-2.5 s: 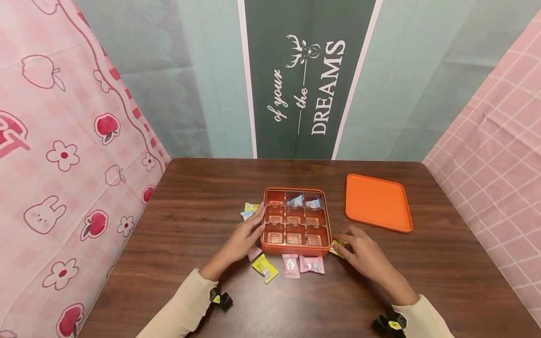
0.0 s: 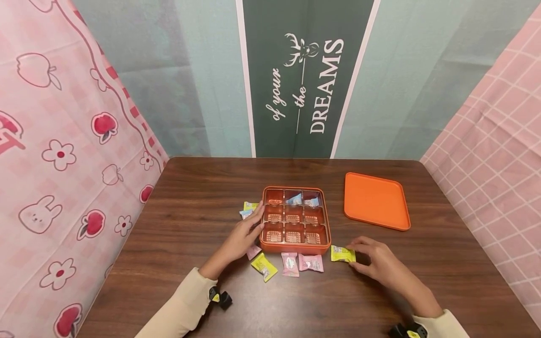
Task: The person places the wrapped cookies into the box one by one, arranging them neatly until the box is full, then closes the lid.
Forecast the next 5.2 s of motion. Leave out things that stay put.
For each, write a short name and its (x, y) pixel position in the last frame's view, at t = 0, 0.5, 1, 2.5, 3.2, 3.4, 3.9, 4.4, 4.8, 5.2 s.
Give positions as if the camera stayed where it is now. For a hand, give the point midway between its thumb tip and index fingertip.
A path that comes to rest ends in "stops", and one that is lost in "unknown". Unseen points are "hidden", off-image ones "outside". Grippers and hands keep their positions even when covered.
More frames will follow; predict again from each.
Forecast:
yellow wrapped cookie: (343, 254) (346, 256) (343, 262) (326, 222) (322, 212) (320, 211) (317, 211) (317, 214) stops
right hand: (355, 261) (360, 261) (356, 266) (340, 226) (335, 215) (333, 214) (329, 215) (327, 217) stops

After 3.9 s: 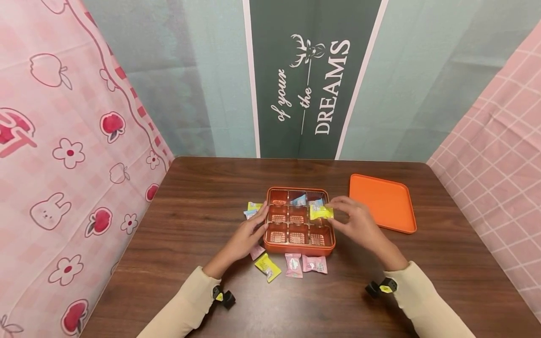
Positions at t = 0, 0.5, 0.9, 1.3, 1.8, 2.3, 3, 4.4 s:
right hand: (333, 216) (332, 218) (330, 218) (328, 219) (327, 219) (326, 219) (326, 220) (326, 265)

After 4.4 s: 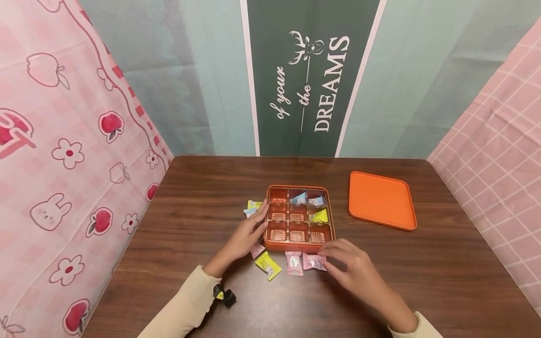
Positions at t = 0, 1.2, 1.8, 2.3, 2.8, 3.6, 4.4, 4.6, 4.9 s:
pink wrapped cookie: (314, 262) (314, 263) (315, 263) (314, 264) (314, 264) (314, 268) (311, 273) (310, 284) (310, 282)
right hand: (326, 263) (325, 275) stops

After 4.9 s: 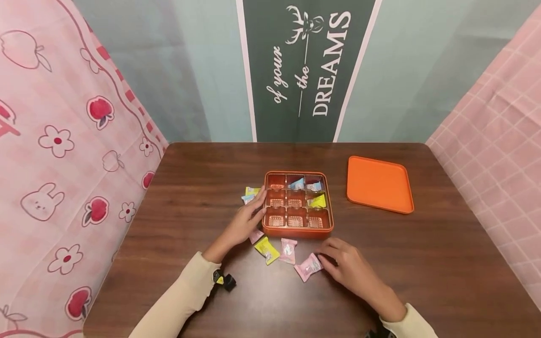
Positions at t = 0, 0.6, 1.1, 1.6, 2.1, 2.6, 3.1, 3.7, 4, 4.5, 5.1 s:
pink wrapped cookie: (309, 268) (306, 267) (307, 265) (310, 251) (318, 230) (319, 221) stops
right hand: (323, 260) (315, 268) (317, 267) (321, 257) (330, 236) (330, 225) (331, 223) (328, 224) stops

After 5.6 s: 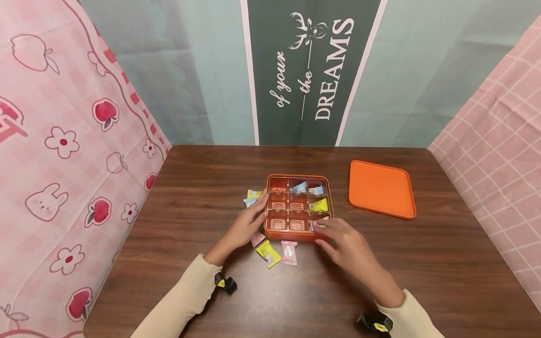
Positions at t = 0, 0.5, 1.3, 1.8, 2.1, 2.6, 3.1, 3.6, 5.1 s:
pink wrapped cookie: (289, 253) (289, 253) (289, 252) (291, 254) (291, 255) (294, 259) (294, 258) (297, 260) (301, 248)
right hand: (321, 237) (309, 251) (289, 274) (291, 276) (292, 273) (298, 269) (299, 264) (305, 264) (310, 254)

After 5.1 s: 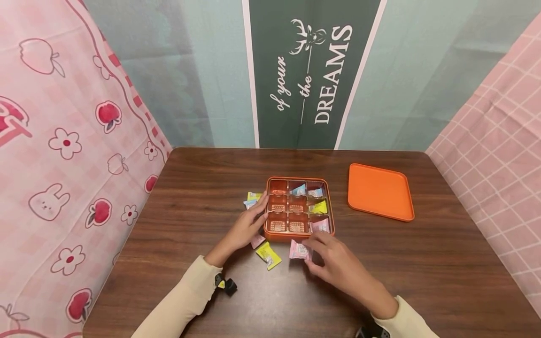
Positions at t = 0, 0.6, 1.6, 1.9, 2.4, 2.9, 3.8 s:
pink wrapped cookie: (301, 250) (306, 235) (303, 223) (302, 224) stops
right hand: (310, 255) (315, 239) (312, 226) (310, 227) (309, 228) stops

